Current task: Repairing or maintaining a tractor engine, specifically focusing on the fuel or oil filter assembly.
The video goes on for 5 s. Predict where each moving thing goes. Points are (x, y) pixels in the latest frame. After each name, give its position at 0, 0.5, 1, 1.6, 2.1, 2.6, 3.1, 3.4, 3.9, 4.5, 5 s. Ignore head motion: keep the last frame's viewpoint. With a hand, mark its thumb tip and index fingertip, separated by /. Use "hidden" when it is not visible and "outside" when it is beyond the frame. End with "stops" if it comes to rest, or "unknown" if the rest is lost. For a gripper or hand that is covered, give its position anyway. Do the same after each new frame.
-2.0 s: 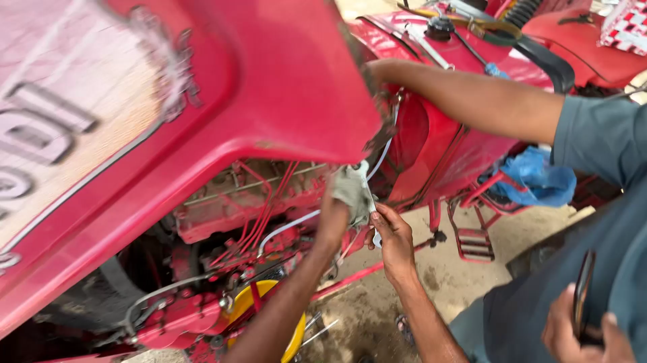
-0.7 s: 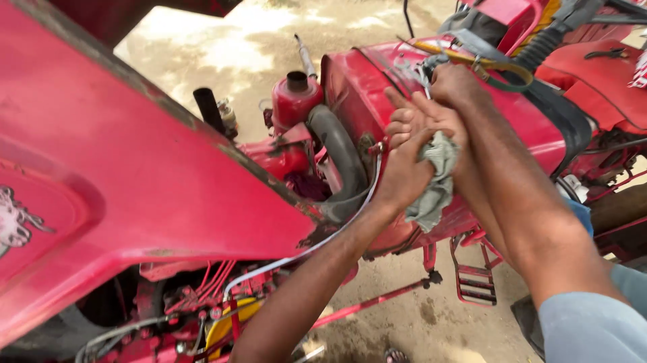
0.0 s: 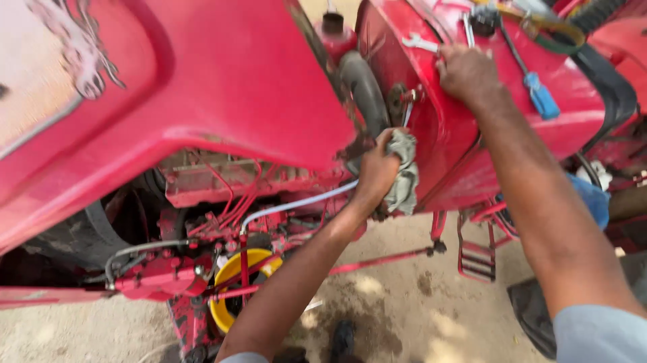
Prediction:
grey-green rag: (402, 173) (450, 122) (479, 118) (333, 217) (275, 294) outside (155, 327) (153, 321) (132, 334) (123, 334) (120, 333)
purple cloth: (328, 156) (328, 156) (328, 156) hidden hidden (249, 310) (216, 262) (180, 276) hidden hidden (161, 243)
silver open-end wrench: (430, 46) (478, 39) (480, 51) (499, 45) hidden hidden hidden hidden hidden hidden hidden
left hand: (398, 149)/(403, 130) (448, 88)/(455, 67) (478, 83)/(473, 70) (284, 184)/(291, 170) (252, 266)/(267, 254) (233, 345)/(245, 328) (141, 325)/(144, 310) (150, 313)/(146, 300) (128, 318)/(127, 310) (120, 319)/(120, 310) (118, 318)/(117, 310)
right hand: (437, 64)/(444, 52) (488, 51)/(489, 44) (474, 69)/(485, 56) (354, 147)/(350, 128) (320, 126)/(302, 112) (243, 354)/(238, 333) (201, 289)/(199, 277) (147, 305)/(141, 296) (146, 243)/(145, 231) (130, 237)/(126, 223) (132, 271)/(142, 265)

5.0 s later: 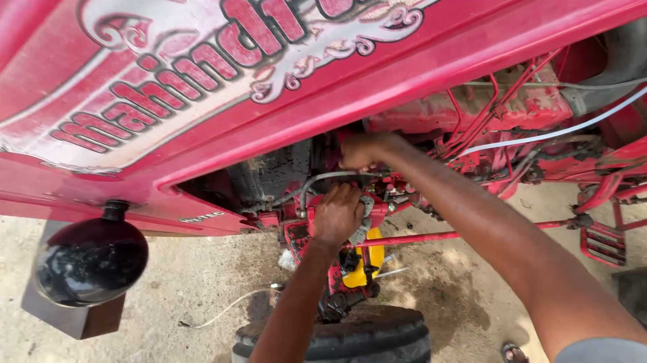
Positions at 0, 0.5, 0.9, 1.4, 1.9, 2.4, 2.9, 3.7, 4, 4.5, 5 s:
grey-green rag: (363, 219) (367, 218) (367, 218) (369, 212) (372, 213) (374, 207) (374, 214) (373, 216) (375, 208) (368, 206) (368, 208)
purple cloth: (335, 151) (329, 153) (341, 150) (338, 148) (335, 152) (331, 155) (328, 158) (346, 164) (343, 157) (338, 146) (335, 146)
right hand: (353, 162)/(355, 161) (335, 143)/(331, 136) (359, 157)/(350, 155) (336, 135)/(333, 129) (333, 147)/(325, 138) (335, 152)/(329, 152) (333, 144)/(325, 137) (339, 157)/(327, 160) (346, 152)/(335, 155) (357, 150)/(345, 140) (332, 124)/(326, 114)

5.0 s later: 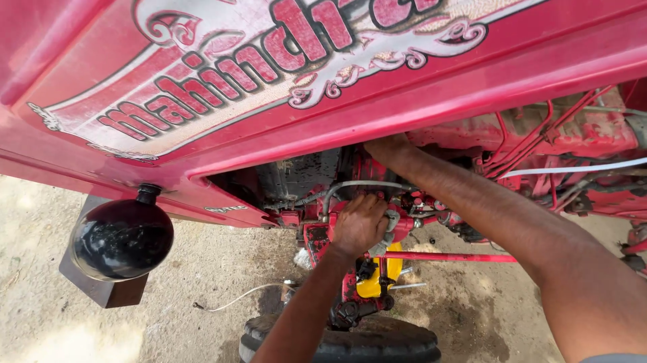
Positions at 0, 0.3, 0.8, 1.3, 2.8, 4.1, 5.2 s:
purple cloth: (361, 162) (359, 161) (363, 161) (359, 165) (359, 160) hidden (378, 169)
right hand: (361, 137)/(355, 126) (390, 167)/(391, 163) (371, 150)/(364, 146) (385, 179)/(373, 181) (383, 173)/(383, 163) (355, 167)/(357, 164) (409, 215)/(391, 197)

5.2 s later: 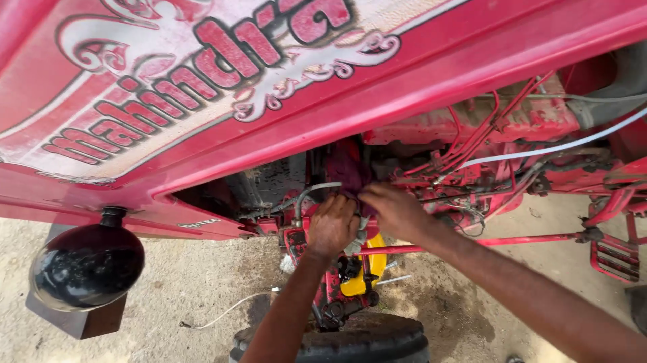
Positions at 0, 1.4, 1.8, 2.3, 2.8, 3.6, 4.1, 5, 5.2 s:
purple cloth: (347, 169) (393, 200) (383, 221) (400, 246) (399, 198) (391, 207) (416, 237) (406, 184) (412, 196)
right hand: (381, 213)/(361, 197) (397, 184)/(392, 180) (393, 216)/(388, 201) (409, 210)/(402, 168) (419, 192)/(426, 184) (422, 209)/(415, 185) (438, 225)/(436, 221) (417, 191)/(414, 193) (434, 192)/(420, 185)

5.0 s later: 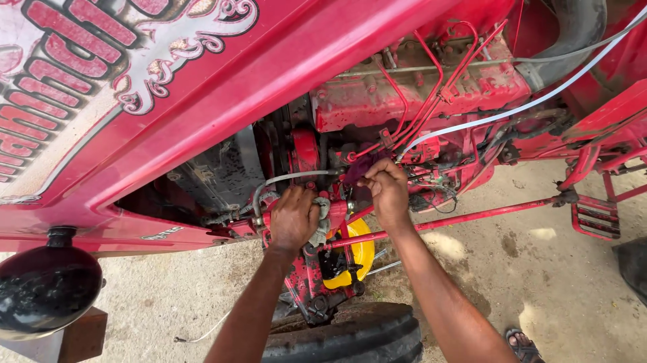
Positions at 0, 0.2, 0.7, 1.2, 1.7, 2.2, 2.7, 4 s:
purple cloth: (362, 167) (369, 178) (353, 183) (337, 173) (369, 205) (380, 164) (381, 163) (365, 172)
right hand: (374, 173)/(370, 175) (390, 171)/(376, 166) (371, 181)/(369, 175) (359, 166)/(353, 155) (388, 224)/(383, 222) (391, 160)/(391, 156) (390, 164)/(385, 155) (394, 169)/(389, 150)

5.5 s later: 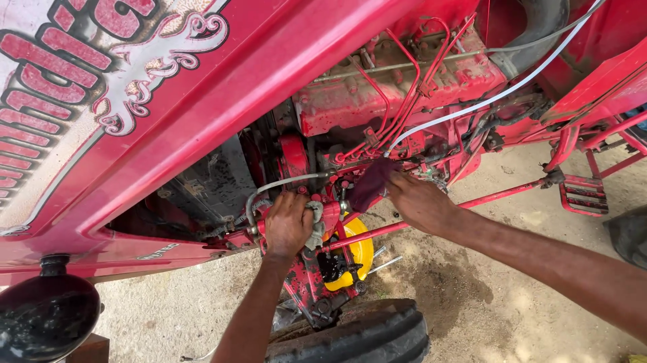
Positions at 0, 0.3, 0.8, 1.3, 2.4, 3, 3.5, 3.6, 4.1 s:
purple cloth: (372, 183) (367, 189) (386, 169) (376, 177) (376, 192) (379, 180) (382, 188) (386, 190) (386, 155)
right hand: (393, 197)/(392, 181) (368, 189)/(369, 166) (404, 157)/(407, 130) (400, 156)/(398, 134) (395, 178)/(391, 170) (387, 153)/(381, 145) (389, 178)/(381, 163) (389, 178)/(378, 160) (389, 183)/(386, 173)

